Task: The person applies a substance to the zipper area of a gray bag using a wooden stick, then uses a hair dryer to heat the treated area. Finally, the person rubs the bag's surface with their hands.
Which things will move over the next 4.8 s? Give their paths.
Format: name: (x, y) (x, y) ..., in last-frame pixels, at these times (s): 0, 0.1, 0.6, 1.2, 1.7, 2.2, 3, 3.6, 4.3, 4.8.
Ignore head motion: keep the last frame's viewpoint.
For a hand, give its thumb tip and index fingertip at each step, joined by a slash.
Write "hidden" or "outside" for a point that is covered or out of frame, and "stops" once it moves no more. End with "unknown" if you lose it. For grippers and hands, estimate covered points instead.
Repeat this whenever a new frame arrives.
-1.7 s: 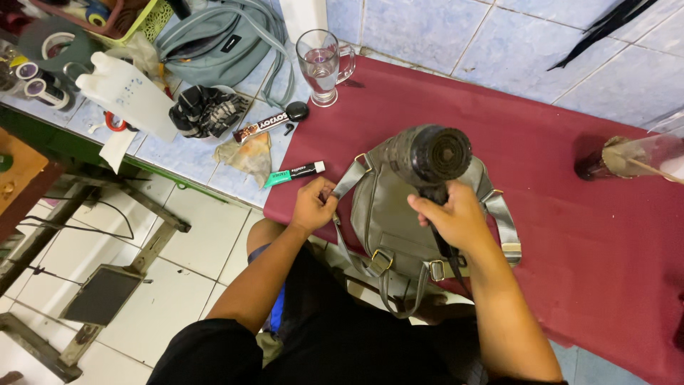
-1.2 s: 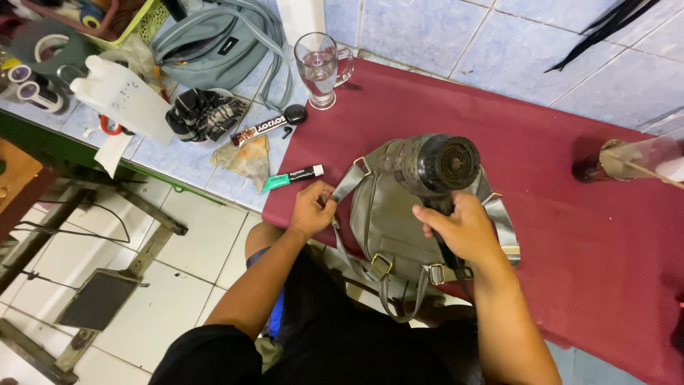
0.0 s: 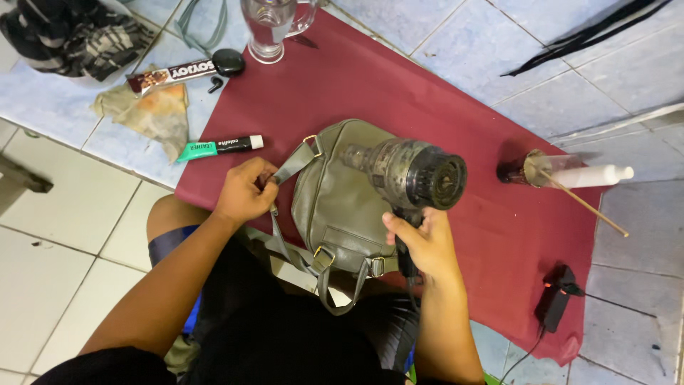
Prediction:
gray and black hair dryer: (409, 176) (410, 171) (409, 169) (469, 186) (470, 244) (456, 253) (451, 263) (446, 248) (482, 252) (516, 247)
olive-gray leather backpack: (351, 198) (350, 198) (348, 198) (363, 193) (361, 192) (356, 187) (356, 186) (351, 190) (370, 194) (420, 214)
left hand: (273, 181)/(277, 173) (273, 181)/(277, 173) (273, 182)/(276, 173) (271, 179)/(275, 172) (267, 174)/(272, 169) (265, 170)/(271, 164) (266, 171)/(272, 164) (270, 174)/(270, 171) (306, 185)/(308, 177) (348, 195)/(355, 172)
right hand: (383, 214)/(390, 217) (383, 209)/(390, 213) (382, 207)/(389, 213) (436, 214)/(441, 222) (440, 264)/(441, 270) (432, 279)/(433, 274) (428, 296)/(431, 290) (428, 285)/(430, 280) (466, 285)/(466, 299) (491, 278)/(490, 282)

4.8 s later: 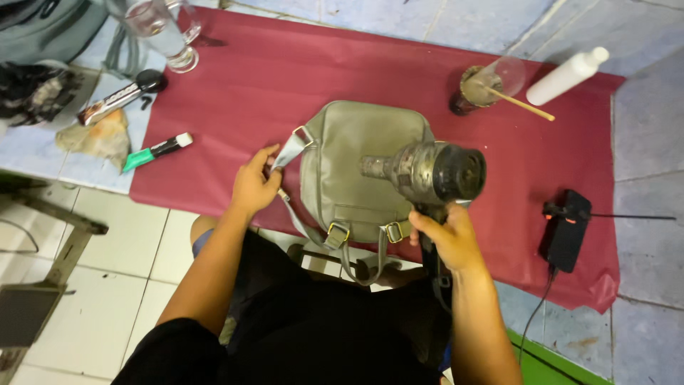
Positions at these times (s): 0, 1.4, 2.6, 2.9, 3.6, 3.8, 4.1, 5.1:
gray and black hair dryer: (430, 174) (359, 118) (440, 125) (453, 151) (436, 223) (415, 211) (370, 163) (361, 121)
left hand: (278, 171)/(279, 148) (279, 172)/(275, 176) stops
right hand: (408, 214)/(413, 220) (344, 161)/(358, 163) (415, 159)/(425, 165) (427, 186)/(438, 193) (419, 264)/(421, 268) (398, 251)/(401, 261) (347, 202)/(357, 224) (344, 160)/(356, 167)

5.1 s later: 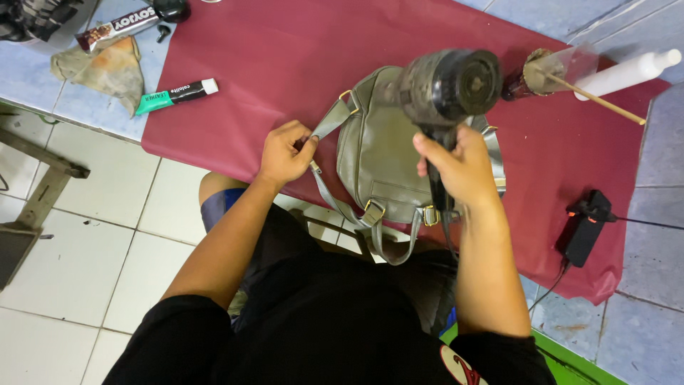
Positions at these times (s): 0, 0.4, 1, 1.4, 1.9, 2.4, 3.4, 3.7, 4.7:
gray and black hair dryer: (440, 92) (424, 129) (419, 143) (419, 128) (461, 66) (531, 137) (558, 145) (549, 144) (547, 147)
right hand: (413, 134)/(421, 143) (403, 176)/(412, 184) (400, 189)/(412, 204) (398, 174)/(407, 192) (433, 108)/(444, 115) (494, 166)/(498, 175) (539, 166)/(583, 160) (528, 166)/(577, 161) (351, 176)/(349, 171)

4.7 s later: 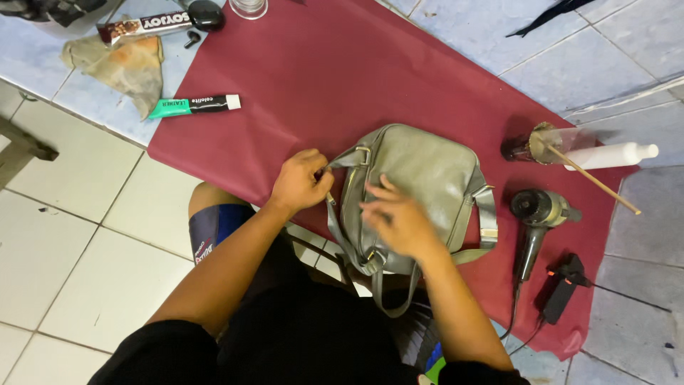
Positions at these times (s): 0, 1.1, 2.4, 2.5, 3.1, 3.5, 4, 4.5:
left hand: (331, 172)/(323, 175) (366, 147)/(368, 139) (364, 149)/(368, 140) (363, 147)/(368, 139) (359, 145)/(365, 139) stops
right hand: (366, 217)/(363, 212) (397, 143)/(403, 114) (401, 145)/(416, 114) (412, 139)/(434, 116) (355, 218)/(354, 195) (364, 232)/(369, 237) (372, 201)/(366, 196) (366, 178)/(376, 158)

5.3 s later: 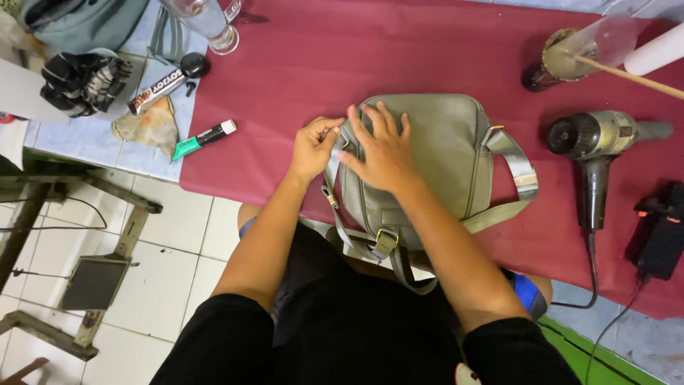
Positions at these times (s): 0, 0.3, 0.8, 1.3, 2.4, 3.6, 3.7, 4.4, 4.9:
left hand: (338, 129)/(344, 119) (338, 128)/(344, 119) (339, 129)/(345, 120) (342, 130)/(346, 121) (376, 141)/(374, 111) (423, 183)/(434, 136) (436, 221)/(457, 192) (449, 99)/(439, 48) (447, 94)/(452, 57)
right hand: (341, 157)/(349, 111) (342, 156)/(343, 134) (353, 127)/(365, 90) (362, 153)/(372, 119) (401, 200)/(396, 176) (467, 195)/(479, 173) (469, 194)/(480, 173) (465, 197)/(476, 174) (464, 197)/(475, 175)

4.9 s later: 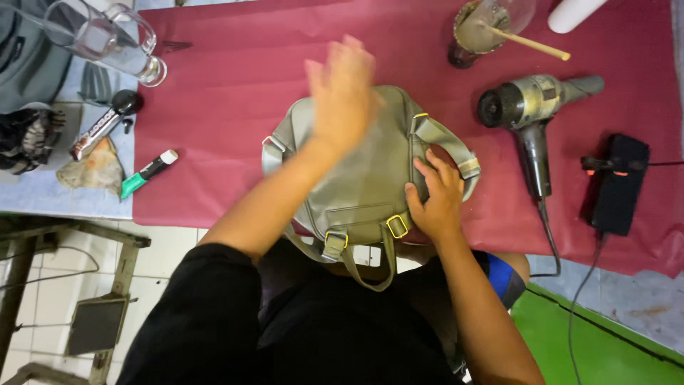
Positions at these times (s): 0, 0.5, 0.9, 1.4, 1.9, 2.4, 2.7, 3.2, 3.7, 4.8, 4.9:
left hand: (371, 87)/(364, 49) (368, 160)/(361, 101) (374, 155)/(373, 115) (402, 173)/(410, 165) (399, 181)/(408, 150) (397, 182)/(400, 143) (397, 182)/(401, 143) (397, 181)/(403, 144) (399, 182)/(402, 147) (354, 172)/(361, 130) (321, 112)/(285, 76)

